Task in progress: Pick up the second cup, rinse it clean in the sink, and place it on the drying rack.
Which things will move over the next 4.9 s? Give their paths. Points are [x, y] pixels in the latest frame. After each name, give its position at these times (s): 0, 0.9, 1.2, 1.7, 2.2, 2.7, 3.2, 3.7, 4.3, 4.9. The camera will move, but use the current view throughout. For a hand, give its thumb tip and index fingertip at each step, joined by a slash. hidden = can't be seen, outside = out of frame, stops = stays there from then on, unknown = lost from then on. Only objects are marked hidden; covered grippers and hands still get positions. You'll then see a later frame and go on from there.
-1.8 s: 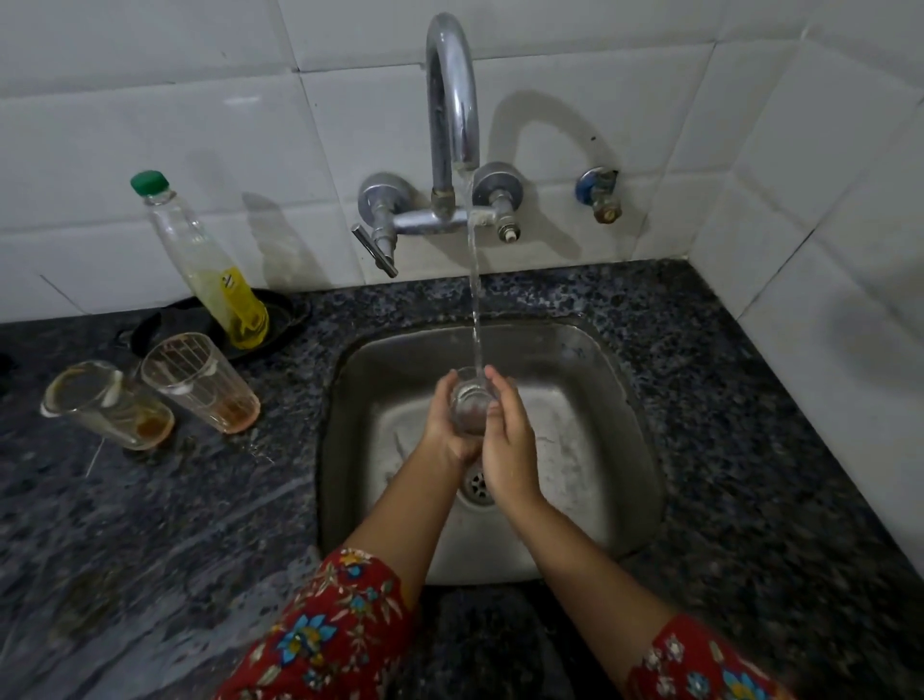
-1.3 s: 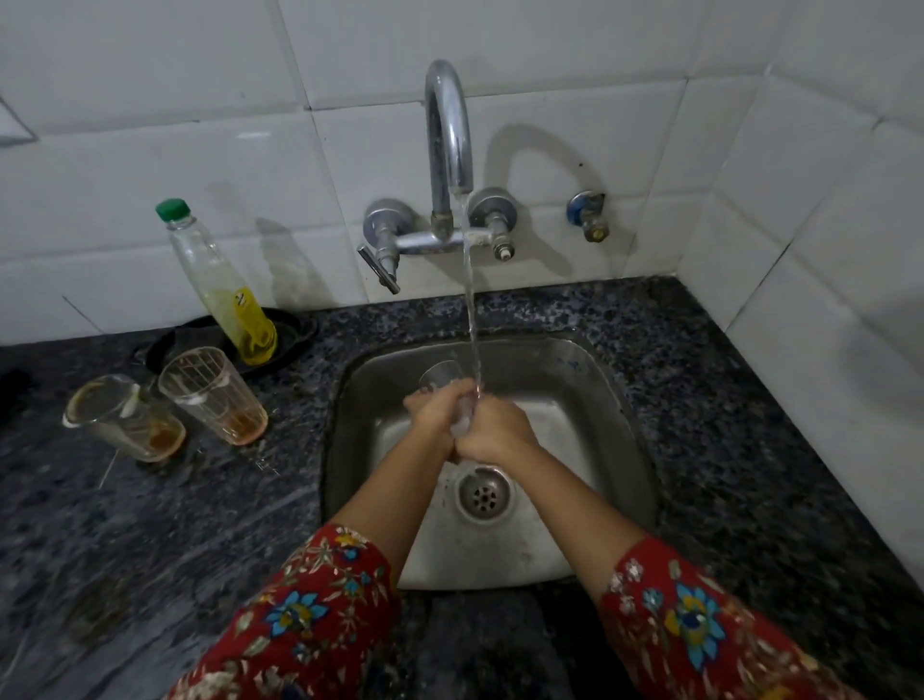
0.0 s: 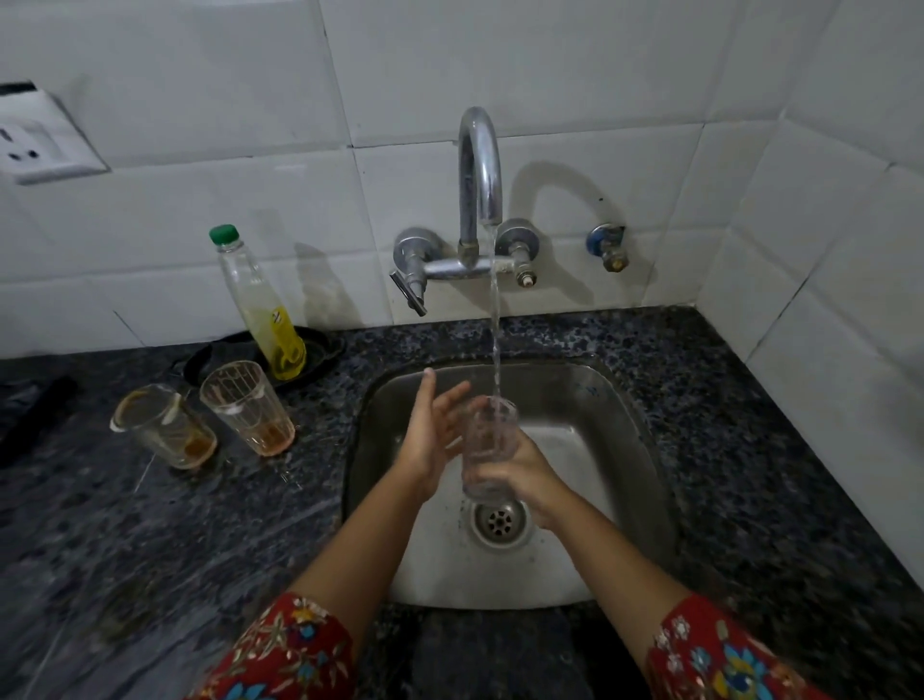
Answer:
small clear glass: [489, 449] [480, 417] [496, 427] [503, 439] [494, 418] [509, 429] [528, 439] [535, 444] [380, 374] outside
left hand: [432, 372]/[473, 385] [456, 416]/[503, 439] [509, 392]/[507, 407] [521, 401]/[525, 401] [436, 323]/[407, 310] [437, 301]/[399, 256] [487, 404]/[488, 373] [504, 456]/[513, 452] [242, 380]/[254, 358] outside
right hand: [466, 473]/[471, 434] [447, 398]/[485, 381] [487, 475]/[511, 437] [483, 469]/[472, 458] [467, 453]/[481, 413] [486, 461]/[514, 426] [517, 454]/[543, 418] [507, 465]/[541, 406] [414, 356]/[379, 383] outside/[2, 373]

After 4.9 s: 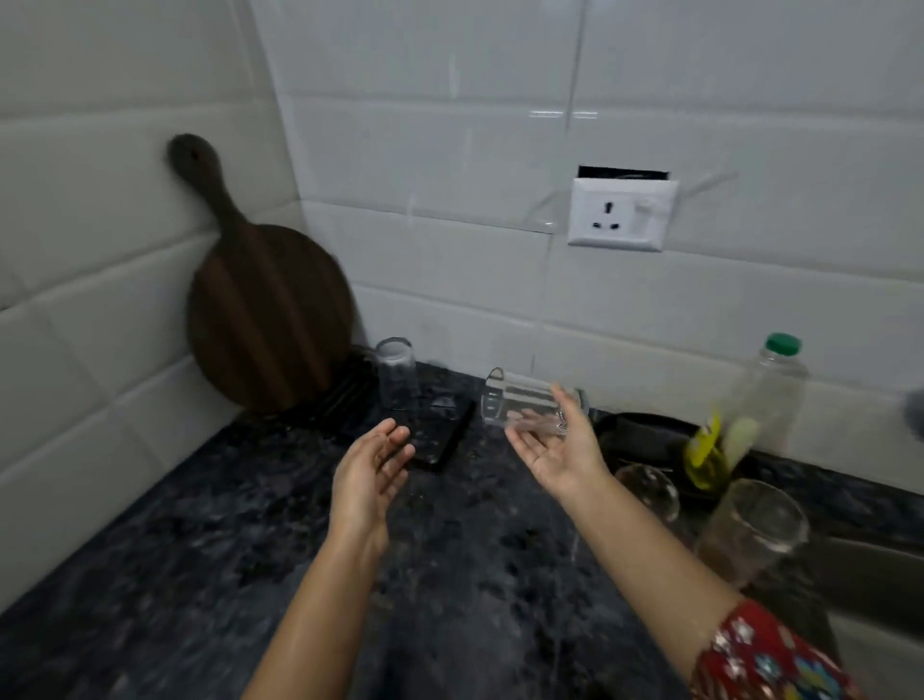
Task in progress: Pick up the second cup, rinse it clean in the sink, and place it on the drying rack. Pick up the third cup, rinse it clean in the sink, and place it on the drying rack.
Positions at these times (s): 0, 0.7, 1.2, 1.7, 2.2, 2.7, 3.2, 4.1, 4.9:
small clear glass: [531, 406] [379, 392] [370, 398] [377, 400] [377, 400] [377, 400] hidden hidden hidden
tall ribbed glass tumbler: [749, 534] [749, 534] [749, 534] [749, 534] [749, 534] [790, 551] outside outside outside
left hand: [382, 432]/[396, 420] [317, 446]/[329, 437] [320, 447]/[332, 437] [456, 454]/[471, 437] [639, 573]/[661, 572] [679, 586]/[703, 588] outside outside outside
right hand: [544, 386]/[521, 405] [355, 405]/[391, 367] [351, 407]/[388, 367] [507, 442]/[496, 435] [731, 605]/[778, 600] [734, 572]/[782, 540] outside outside outside

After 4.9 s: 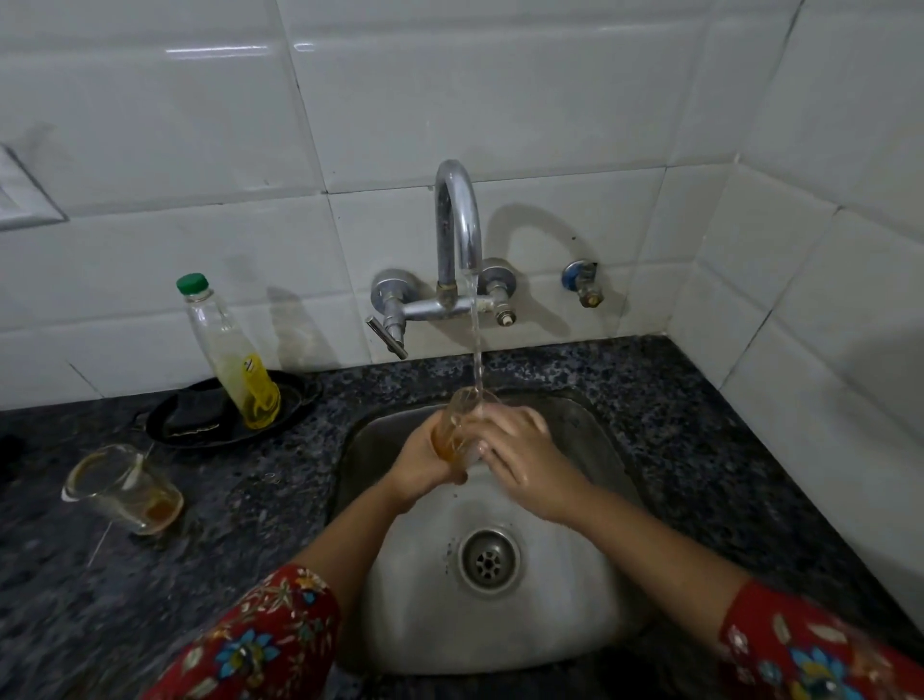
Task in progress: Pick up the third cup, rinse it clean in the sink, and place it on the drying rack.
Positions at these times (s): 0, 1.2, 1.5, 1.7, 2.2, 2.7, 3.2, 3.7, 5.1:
tall ribbed glass tumbler: [463, 426] [474, 417] [470, 435] [471, 431] [467, 435] [460, 493] [447, 471] [483, 421] [472, 452]
left hand: [464, 480]/[468, 430] [494, 431]/[474, 401] [494, 464]/[491, 418] [493, 465]/[484, 419] [480, 477]/[480, 417] [410, 489]/[428, 449] [429, 512]/[433, 455] [493, 446]/[487, 441] [489, 488]/[484, 433]
right hand: [480, 446]/[458, 423] [488, 443]/[477, 442] [503, 447]/[490, 451] [490, 461]/[486, 461] [501, 446]/[482, 452] [482, 497]/[462, 483] [467, 499]/[444, 486] [466, 421]/[473, 425] [482, 481]/[476, 481]

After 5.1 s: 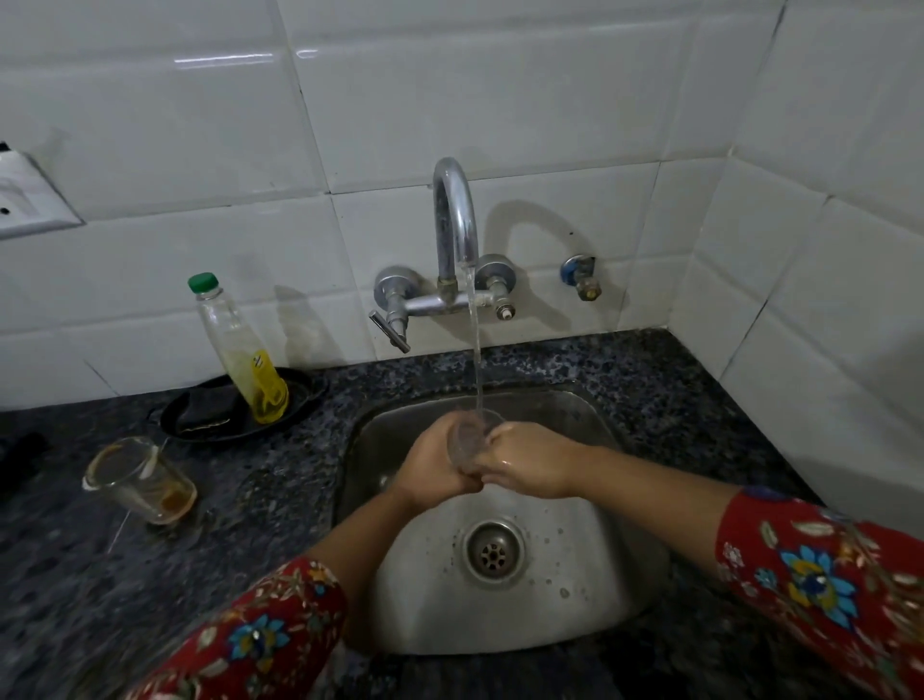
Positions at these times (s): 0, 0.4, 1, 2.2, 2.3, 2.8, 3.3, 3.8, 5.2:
tall ribbed glass tumbler: [474, 440] [459, 495] [453, 492] [468, 417] [466, 416] [458, 434] [470, 463] [477, 470] [475, 416]
left hand: [490, 476]/[485, 423] [436, 533]/[437, 476] [471, 525]/[484, 495] [493, 432]/[469, 398] [499, 433]/[484, 403] [490, 441]/[491, 428] [508, 461]/[483, 398] [468, 419]/[500, 449] [475, 377]/[494, 390]
right hand: [483, 469]/[477, 469] [496, 475]/[476, 476] [490, 471]/[478, 488] [463, 378]/[469, 407] [469, 379]/[469, 406] [478, 371]/[471, 406] [458, 384]/[470, 419] [494, 438]/[486, 447] [469, 450]/[462, 454]

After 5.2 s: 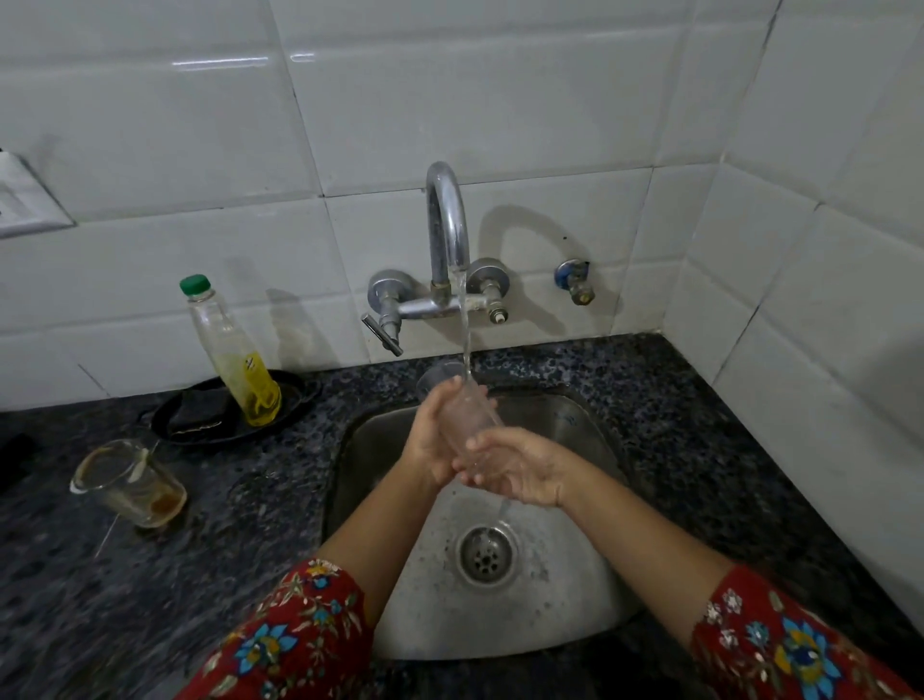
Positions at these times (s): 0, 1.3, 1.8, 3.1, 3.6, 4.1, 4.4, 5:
tall ribbed glass tumbler: [466, 420] [485, 438] [465, 437] [470, 465] [519, 450] [536, 491] [501, 464] [60, 414]
left hand: [467, 381]/[486, 394] [440, 421]/[463, 436] [436, 391]/[466, 420] [420, 363]/[395, 321] [471, 487]/[465, 452] [461, 524]/[462, 505] [379, 474]/[393, 460] outside
right hand: [459, 454]/[452, 458] [475, 421]/[507, 410] [468, 481]/[495, 423] [454, 492]/[473, 454] [505, 462]/[552, 410] [509, 517]/[547, 459] [498, 456]/[513, 453] outside/[26, 403]

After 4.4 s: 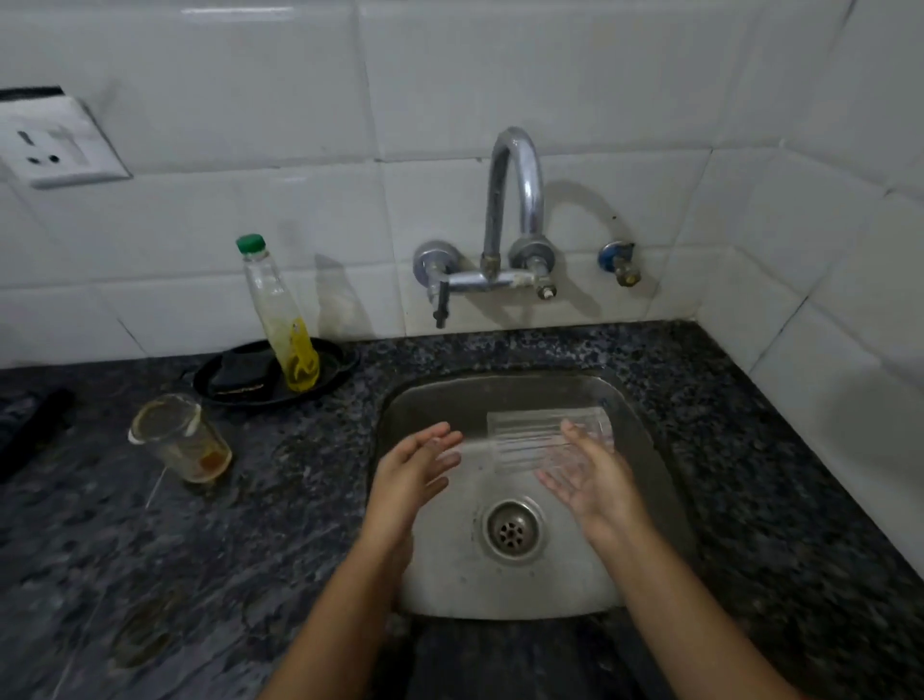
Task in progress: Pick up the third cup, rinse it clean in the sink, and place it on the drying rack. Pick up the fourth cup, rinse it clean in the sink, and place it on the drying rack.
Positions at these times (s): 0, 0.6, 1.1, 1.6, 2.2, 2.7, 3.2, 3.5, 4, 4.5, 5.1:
tall ribbed glass tumbler: [549, 439] [119, 367] [13, 368] outside outside outside outside outside outside outside hidden
small glass with stained rim: [182, 439] [182, 439] [182, 439] [182, 439] [182, 439] [191, 438] [289, 472] [466, 461] [560, 428] [546, 413] [519, 375]
metal tap lever handle: [442, 303] [442, 303] [442, 303] [442, 303] [442, 303] [442, 303] [442, 303] [442, 303] [454, 289] [430, 299] [439, 305]
left hand: [439, 439]/[451, 427] outside outside outside outside [32, 502]/[57, 484] [182, 493]/[199, 481] [370, 454]/[379, 441] [477, 268]/[457, 295] [429, 295]/[432, 314] [530, 433]/[534, 392]
right hand: [556, 428]/[566, 427] [61, 351]/[91, 354] outside outside [39, 391]/[44, 373] [163, 470]/[206, 416] [265, 507]/[290, 448] [440, 476]/[462, 447] [543, 429]/[560, 406] [524, 419]/[543, 394] [502, 386]/[545, 350]

